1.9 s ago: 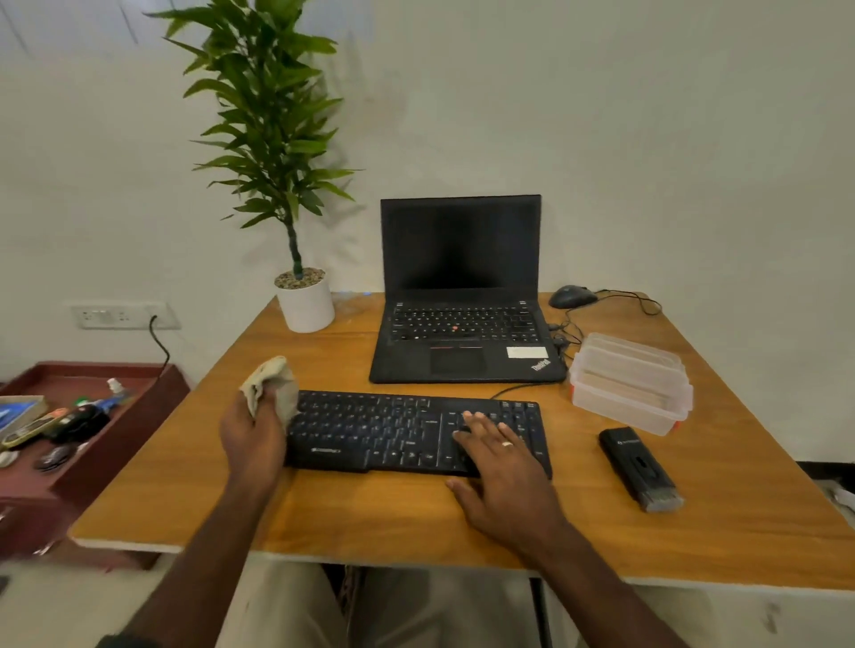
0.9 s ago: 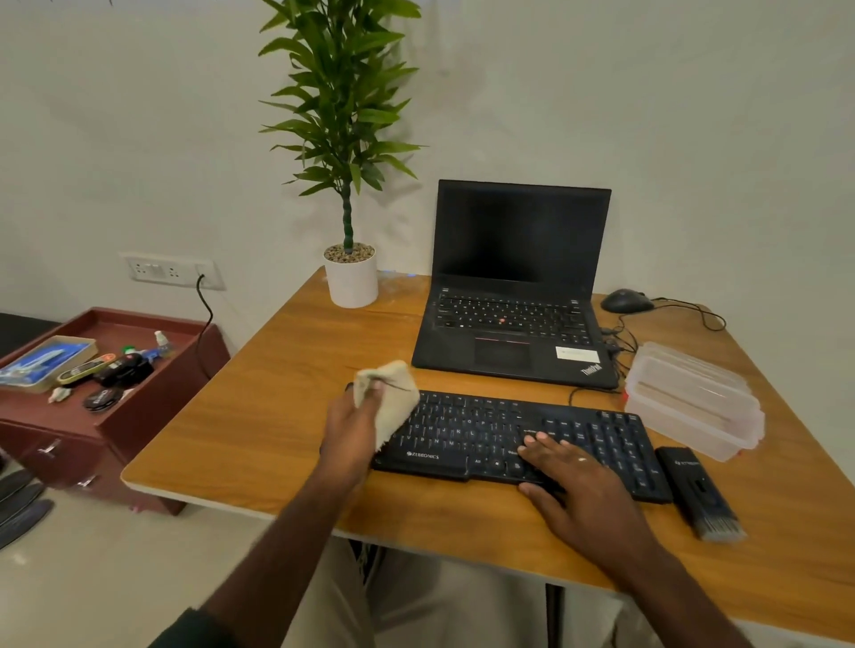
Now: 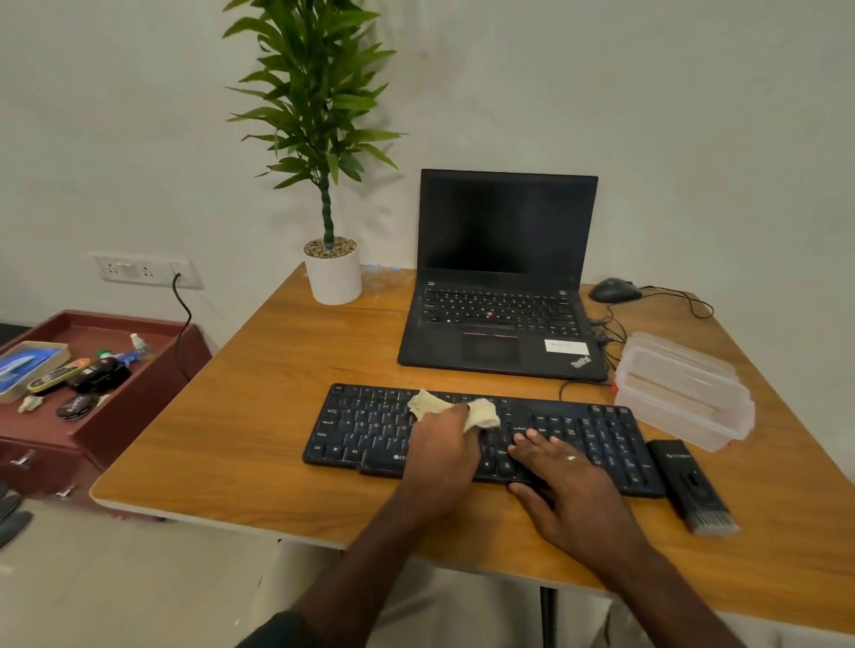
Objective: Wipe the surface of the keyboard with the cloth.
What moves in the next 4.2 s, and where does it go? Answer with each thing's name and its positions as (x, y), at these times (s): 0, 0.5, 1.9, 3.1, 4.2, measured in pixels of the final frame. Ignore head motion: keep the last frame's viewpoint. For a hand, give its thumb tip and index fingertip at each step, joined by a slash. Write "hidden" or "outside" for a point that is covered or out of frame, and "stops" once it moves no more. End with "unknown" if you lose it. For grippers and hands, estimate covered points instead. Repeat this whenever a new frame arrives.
beige cloth: (454, 409) (322, 374) (432, 406) (479, 408) (563, 415)
black keyboard: (484, 436) (482, 435) (435, 426) (435, 424) (431, 420)
left hand: (469, 415)/(468, 401) (319, 387)/(321, 386) (446, 430)/(439, 396) (502, 421)/(494, 385) (583, 447)/(589, 414)
right hand: (516, 485)/(513, 446) (516, 484)/(512, 448) (499, 479)/(512, 414) (545, 485)/(596, 411) (560, 471)/(617, 404)

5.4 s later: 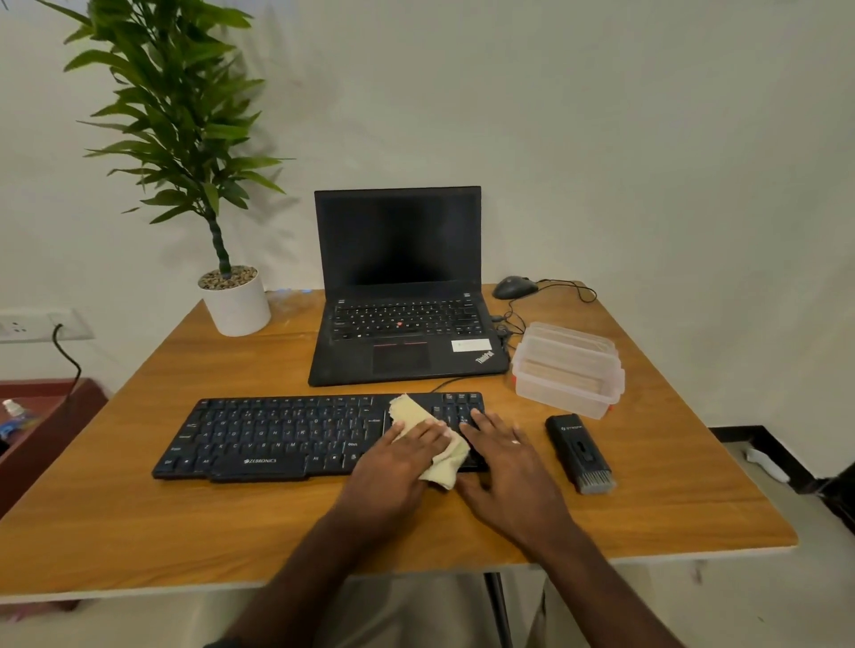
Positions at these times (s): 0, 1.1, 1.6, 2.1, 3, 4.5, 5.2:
beige cloth: (430, 438) (375, 443) (149, 421) (225, 435) (192, 465) (365, 458) (232, 427)
black keyboard: (327, 434) (329, 438) (338, 439) (363, 438) (366, 439) (361, 442) (355, 443)
left hand: (430, 469)/(449, 427) (361, 475)/(384, 437) (118, 417)/(141, 405) (249, 455)/(244, 424) (223, 476)/(210, 441) (396, 481)/(393, 438) (234, 433)/(257, 439)
right hand: (453, 467)/(459, 413) (422, 477)/(427, 422) (363, 483)/(369, 419) (396, 477)/(396, 440) (395, 477)/(397, 439) (416, 475)/(427, 424) (421, 473)/(446, 415)

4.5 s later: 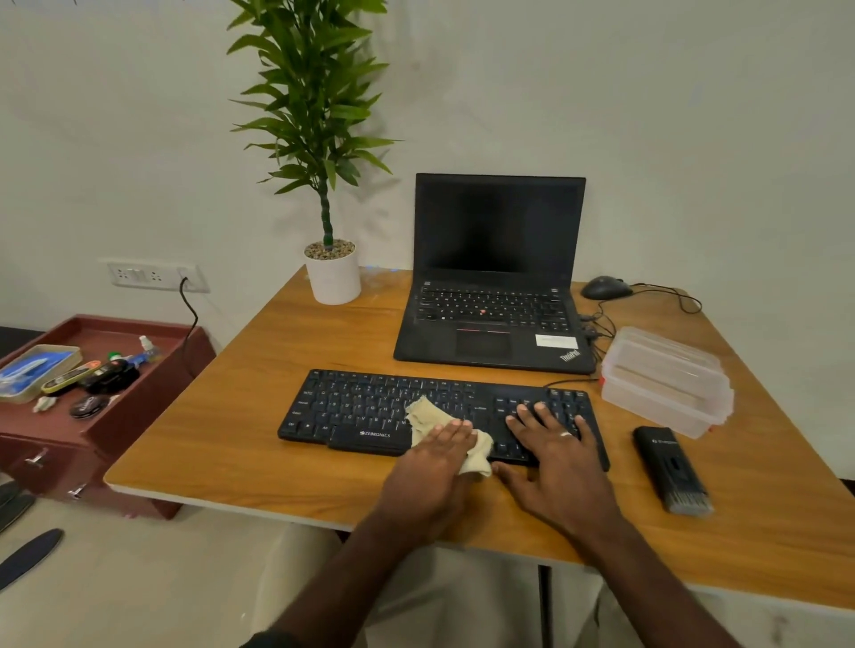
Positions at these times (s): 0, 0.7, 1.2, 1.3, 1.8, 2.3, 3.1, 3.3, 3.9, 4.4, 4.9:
beige cloth: (448, 433) (338, 383) (504, 428) (505, 423) (437, 374) (490, 418) (572, 447) (535, 451) (478, 404) (498, 405) (700, 455)
black keyboard: (444, 418) (440, 418) (436, 416) (437, 415) (432, 405) (433, 405) (431, 405) (427, 403) (426, 402) (420, 411) (425, 410)
left hand: (477, 460)/(475, 419) (338, 389)/(355, 398) (524, 443)/(525, 418) (519, 431)/(523, 432) (414, 357)/(431, 358) (517, 439)/(510, 398) (577, 455)/(574, 470) (539, 456)/(530, 478) (483, 429)/(484, 407) (479, 369)/(495, 378) (688, 412)/(686, 410)
right hand: (497, 459)/(507, 412) (502, 457)/(529, 406) (513, 459)/(537, 407) (505, 456)/(535, 406) (529, 458)/(558, 400) (540, 459)/(568, 403) (550, 462)/(555, 415) (546, 462)/(555, 415) (544, 460)/(554, 412) (547, 461)/(561, 413) (734, 435)/(722, 430)

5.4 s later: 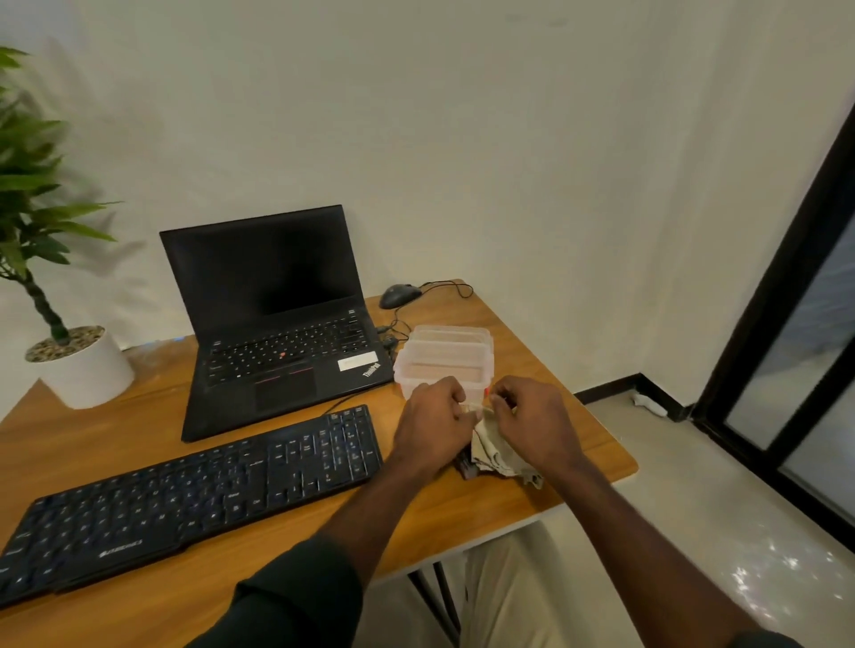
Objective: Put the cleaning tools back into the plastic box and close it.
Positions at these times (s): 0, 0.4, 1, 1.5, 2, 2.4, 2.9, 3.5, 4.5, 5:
beige cloth: (497, 445) (503, 443) (503, 443) (503, 443) (503, 443) (503, 443) (501, 445) (499, 446) (464, 337) (454, 359)
black keyboard: (198, 497) (198, 497) (208, 496) (264, 454) (272, 449) (257, 455) (245, 456) stops
black cleaning brush: (466, 464) (466, 464) (466, 464) (466, 464) (462, 455) (458, 448) (455, 440) stops
left hand: (479, 414)/(465, 403) (313, 425)/(304, 421) (55, 514)/(34, 550) (177, 524)/(113, 482) (180, 520)/(115, 482) (289, 454)/(260, 414) (422, 445)/(412, 422) (441, 432)/(435, 414) (421, 358)/(417, 349) (445, 418)/(460, 396)
right hand: (492, 395)/(489, 397) (399, 417)/(395, 408) (331, 495)/(356, 424) (386, 455)/(397, 393) (383, 448)/(395, 397) (408, 428)/(404, 405) (441, 452)/(471, 419) (513, 425)/(532, 427) (464, 332)/(466, 325) (456, 352)/(455, 342)

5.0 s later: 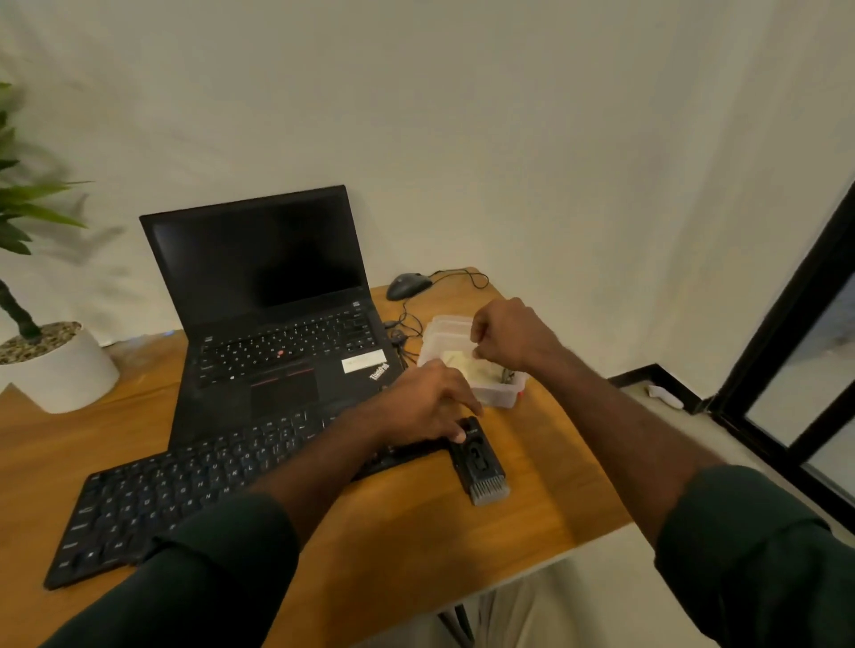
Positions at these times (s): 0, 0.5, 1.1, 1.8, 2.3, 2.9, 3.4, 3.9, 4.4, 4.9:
beige cloth: (477, 367) (502, 353) (502, 353) (502, 353) (502, 353) (502, 353) (502, 353) (502, 353) (502, 353) hidden
black cleaning brush: (477, 461) (483, 473) (432, 413) (433, 390) (481, 365) (489, 368) (482, 393) stops
clear plastic lid: (452, 330) (452, 330) (452, 330) (452, 330) (452, 330) (452, 330) (452, 330) (475, 336) (479, 321) (478, 376)
left hand: (467, 436)/(483, 410) (482, 487)/(500, 449) (438, 383)/(449, 390) (422, 375)/(443, 363) (477, 379)/(491, 345) (481, 381)/(487, 354) (453, 337)/(446, 330) (424, 346)/(432, 342) (427, 320)/(431, 328) (425, 353)/(442, 360)
right hand: (476, 356)/(475, 344) (481, 385)/(482, 385) (480, 382)/(483, 383) (476, 387)/(480, 384) (513, 364)/(516, 363) (516, 372)/(518, 368) (525, 350)/(525, 353) (514, 343)/(520, 345) (532, 336)/(535, 325) (540, 395)/(533, 382)

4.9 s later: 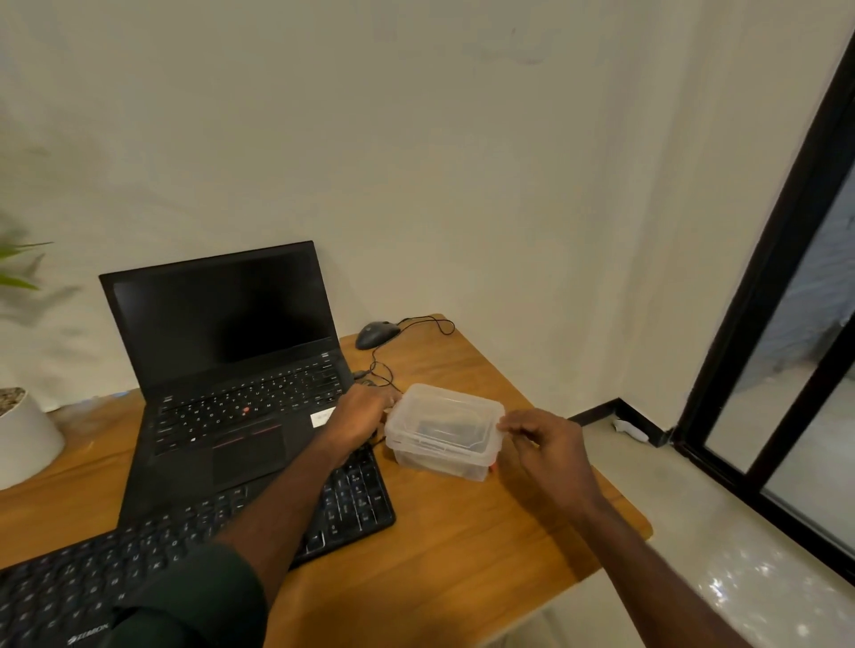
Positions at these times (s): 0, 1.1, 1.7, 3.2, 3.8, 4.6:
black cleaning brush: (448, 434) (451, 439) (450, 437) (445, 439) (458, 365) (411, 329)
clear plastic box with red latches: (445, 446) (451, 457) (451, 459) (440, 467) (455, 368) (412, 326)
clear plastic lid: (446, 420) (450, 428) (450, 428) (444, 428) (457, 355) (411, 322)
left hand: (392, 399)/(410, 405) (402, 433)/(392, 445) (396, 437)/(398, 462) (397, 434)/(397, 444) (414, 371)/(417, 364) (379, 353)/(376, 347)
right hand: (507, 436)/(500, 423) (494, 426)/(508, 408) (495, 429)/(495, 432) (495, 424)/(489, 422) (498, 351)/(500, 350) (447, 334)/(449, 324)

